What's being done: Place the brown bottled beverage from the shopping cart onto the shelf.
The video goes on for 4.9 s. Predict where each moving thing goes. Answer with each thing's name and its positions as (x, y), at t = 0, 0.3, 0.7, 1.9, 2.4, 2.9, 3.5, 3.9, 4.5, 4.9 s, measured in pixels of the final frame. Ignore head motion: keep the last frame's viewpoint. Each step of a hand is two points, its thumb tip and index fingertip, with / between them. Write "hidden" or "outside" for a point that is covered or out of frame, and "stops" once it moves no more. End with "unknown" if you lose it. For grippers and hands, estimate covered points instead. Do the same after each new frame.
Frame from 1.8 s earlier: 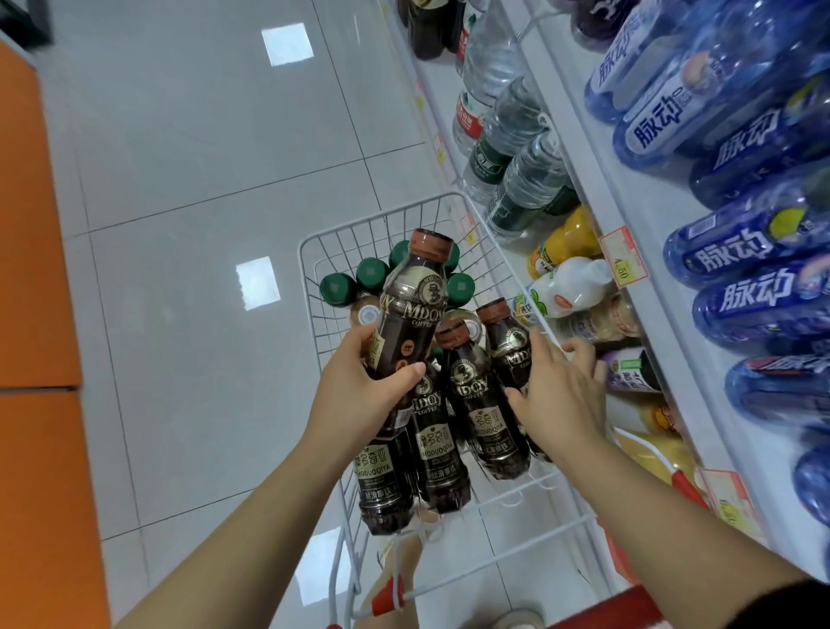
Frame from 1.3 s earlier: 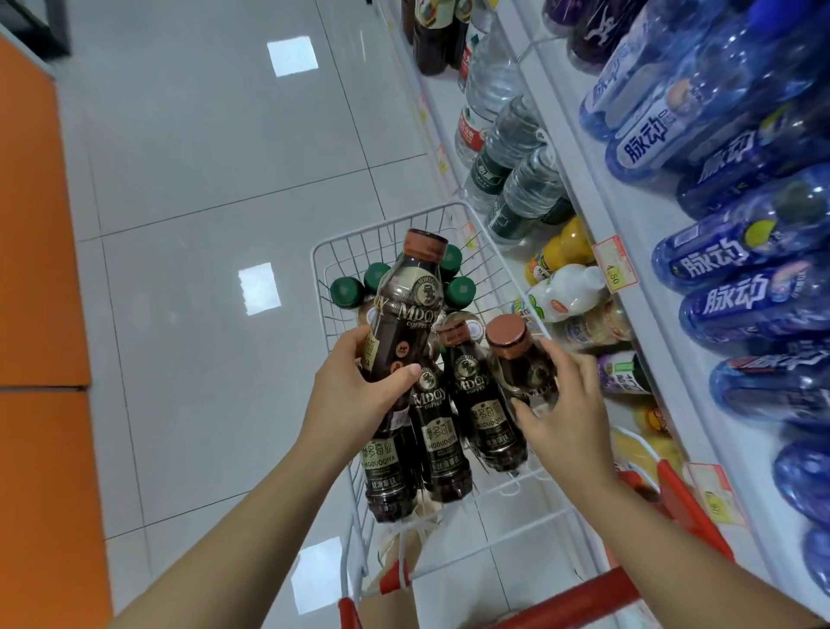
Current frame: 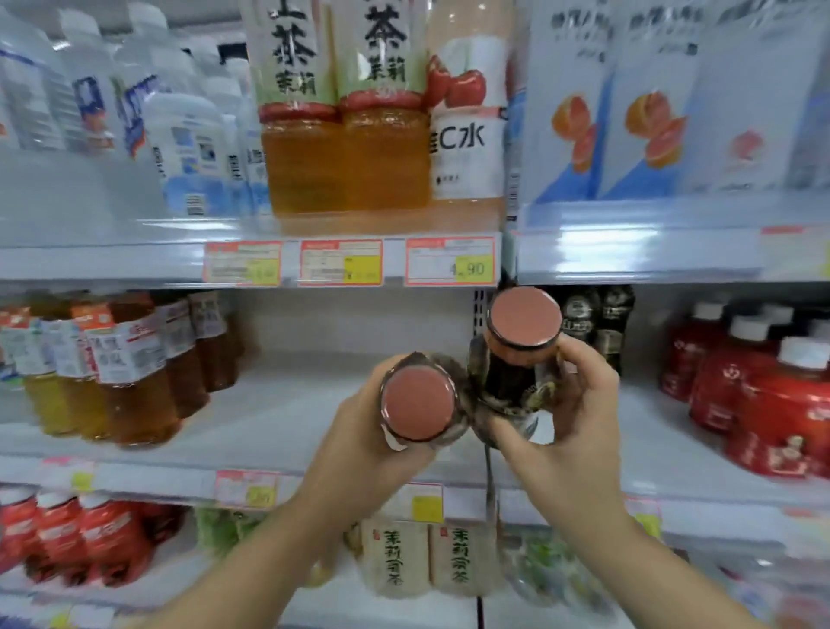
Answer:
brown MDOY coffee bottle: (421, 402) (530, 390) (542, 375) (592, 382) (647, 381) (653, 364) stops
brown MDOY coffee bottle: (515, 363) (656, 367) (645, 353) (655, 339) hidden hidden hidden hidden hidden hidden
left hand: (431, 440)/(427, 393) (547, 421)/(547, 364) (569, 417)/(557, 365) (593, 411)/(593, 365) (592, 428)/(591, 397) (558, 424)/(572, 400) outside outside outside outside
right hand: (480, 407)/(553, 329) (606, 401)/(679, 339) (609, 342)/(664, 299) (603, 445)/(605, 371) (621, 416)/(658, 367) (589, 399)/(614, 368) outside outside outside outside

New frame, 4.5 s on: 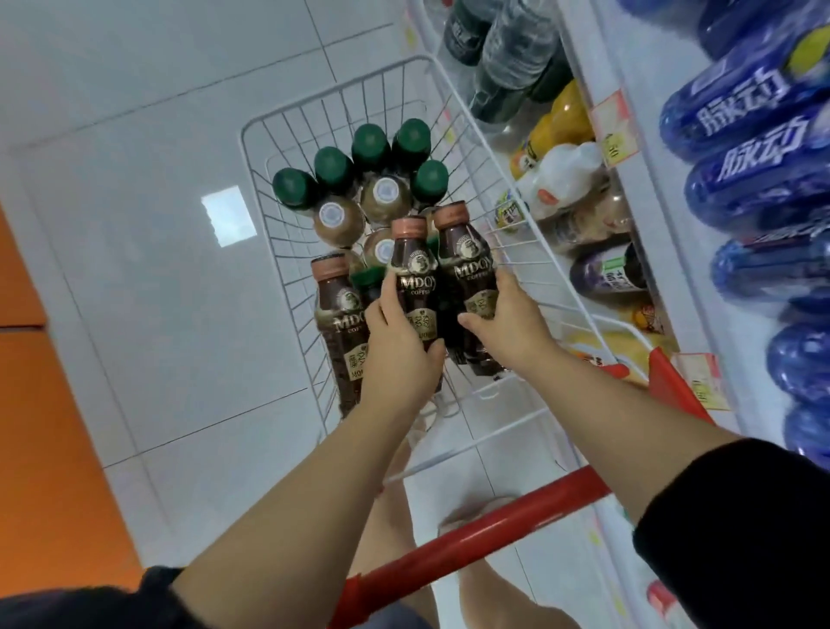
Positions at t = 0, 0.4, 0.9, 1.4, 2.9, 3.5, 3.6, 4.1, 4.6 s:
brown MDOY coffee bottle: (471, 285) (551, 277) hidden hidden hidden hidden hidden hidden hidden
brown MDOY coffee bottle: (416, 296) (451, 292) hidden hidden hidden hidden hidden hidden hidden
left hand: (440, 338)/(391, 267) (483, 324)/(415, 242) unknown
right hand: (459, 312)/(483, 273) (527, 303)/(569, 250) unknown

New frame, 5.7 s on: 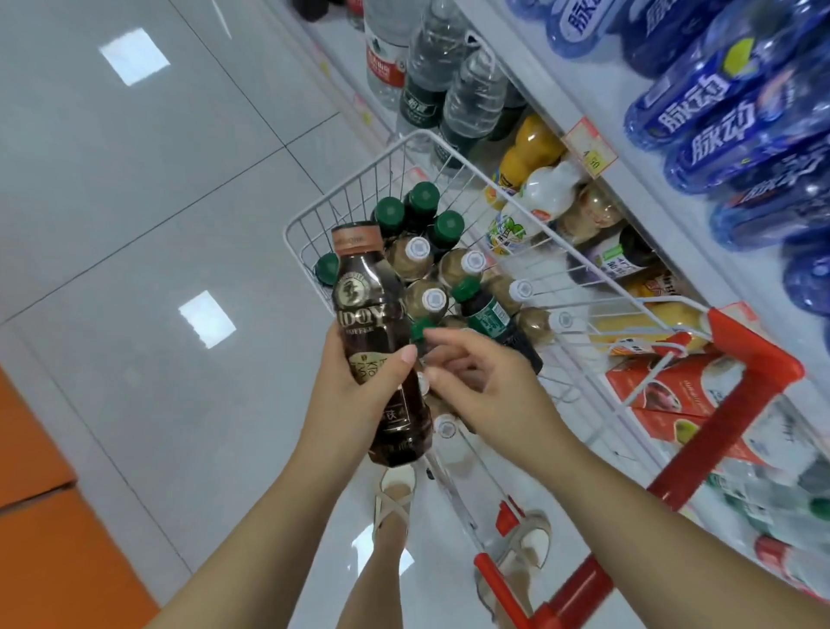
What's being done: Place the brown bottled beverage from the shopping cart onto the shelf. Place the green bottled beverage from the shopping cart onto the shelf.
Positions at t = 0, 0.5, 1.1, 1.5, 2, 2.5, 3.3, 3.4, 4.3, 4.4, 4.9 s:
brown MDOY coffee bottle: (379, 344) (357, 340) outside hidden hidden hidden hidden hidden hidden hidden hidden
green Starbucks Americano bottle: (495, 324) (486, 318) outside hidden hidden hidden hidden hidden hidden hidden hidden
left hand: (423, 350)/(389, 313) (388, 344)/(365, 312) outside unknown
right hand: (425, 370)/(417, 328) (480, 337)/(497, 296) outside unknown

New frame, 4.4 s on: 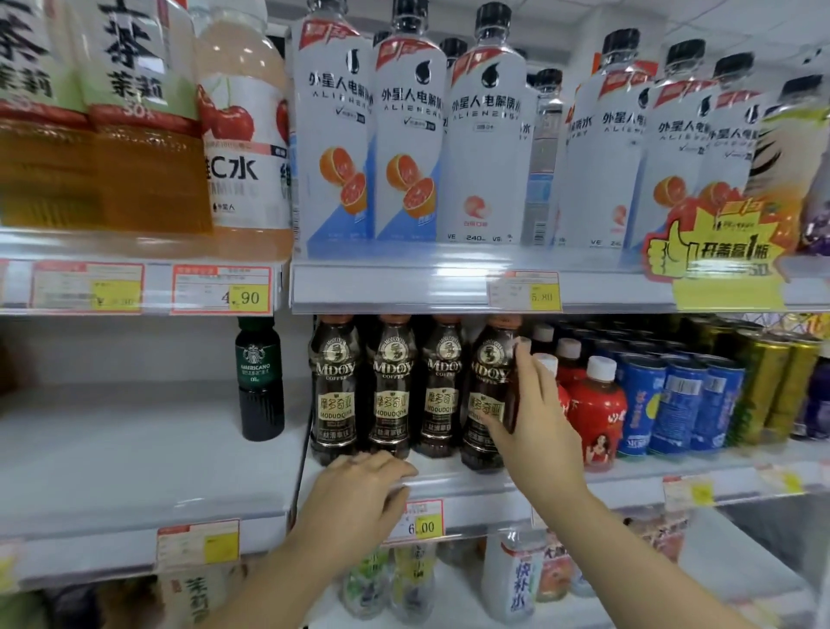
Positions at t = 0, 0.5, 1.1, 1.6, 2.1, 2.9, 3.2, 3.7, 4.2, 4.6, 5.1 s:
green Starbucks Americano bottle: outside outside outside outside outside hidden hidden hidden outside outside (98, 439)
green Starbucks Americano bottle: outside outside outside outside outside outside outside outside outside outside (221, 408)
left hand: (412, 476)/(423, 455) (340, 567)/(356, 535) outside unknown
right hand: (483, 409)/(519, 339) (390, 585)/(373, 565) outside outside outside outside outside outside outside outside (184, 428)/(224, 354)

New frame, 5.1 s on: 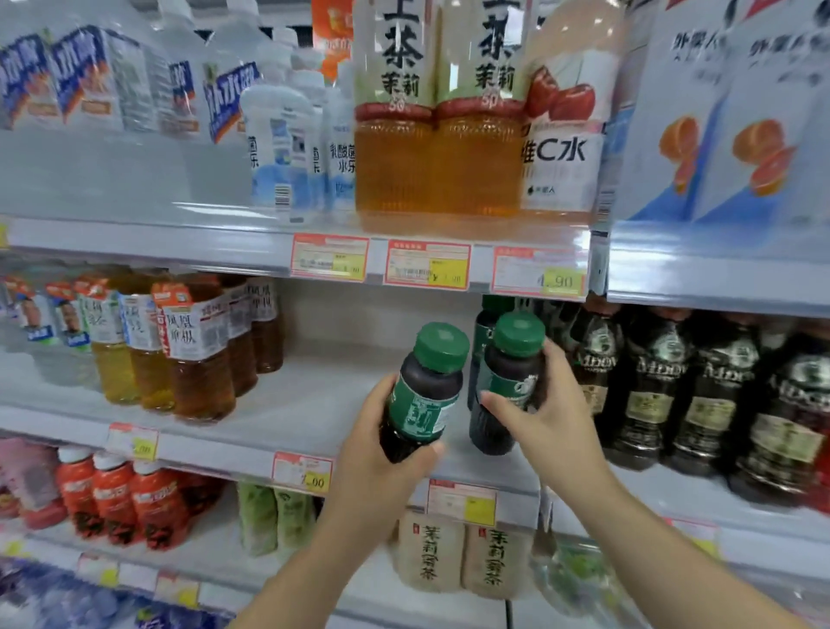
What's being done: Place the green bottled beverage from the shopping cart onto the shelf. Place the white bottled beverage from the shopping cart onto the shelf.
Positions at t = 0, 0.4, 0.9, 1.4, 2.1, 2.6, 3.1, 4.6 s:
green Starbucks Americano bottle: (423, 393) (441, 365) (444, 365) (447, 343) stops
left hand: (439, 446)/(420, 375) (461, 390)/(433, 338) (450, 399)/(439, 346) (438, 384)/(416, 336) outside outside outside outside
right hand: (477, 395)/(511, 332) (483, 416)/(507, 356) (478, 421)/(504, 366) (482, 399)/(528, 345) outside outside outside outside

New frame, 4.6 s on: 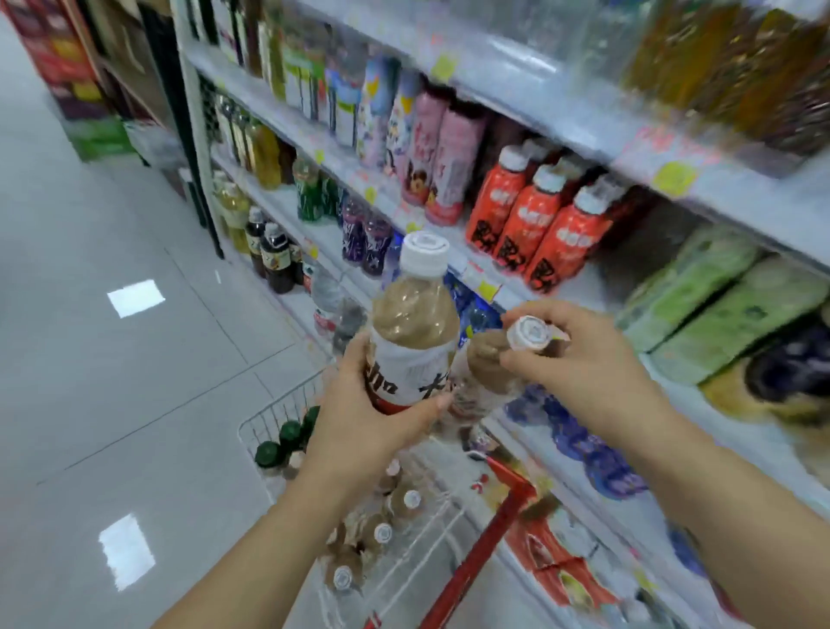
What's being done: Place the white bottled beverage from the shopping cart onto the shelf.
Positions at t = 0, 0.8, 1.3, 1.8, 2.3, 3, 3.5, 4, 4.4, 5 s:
white-capped latte bottle: (411, 331) outside outside outside outside outside outside outside outside outside
white-capped latte bottle: (493, 370) outside outside outside outside hidden hidden outside stops
left hand: (452, 406)/(406, 331) outside outside outside outside outside outside outside outside outside
right hand: (495, 354)/(500, 325) outside outside outside outside outside outside outside outside outside

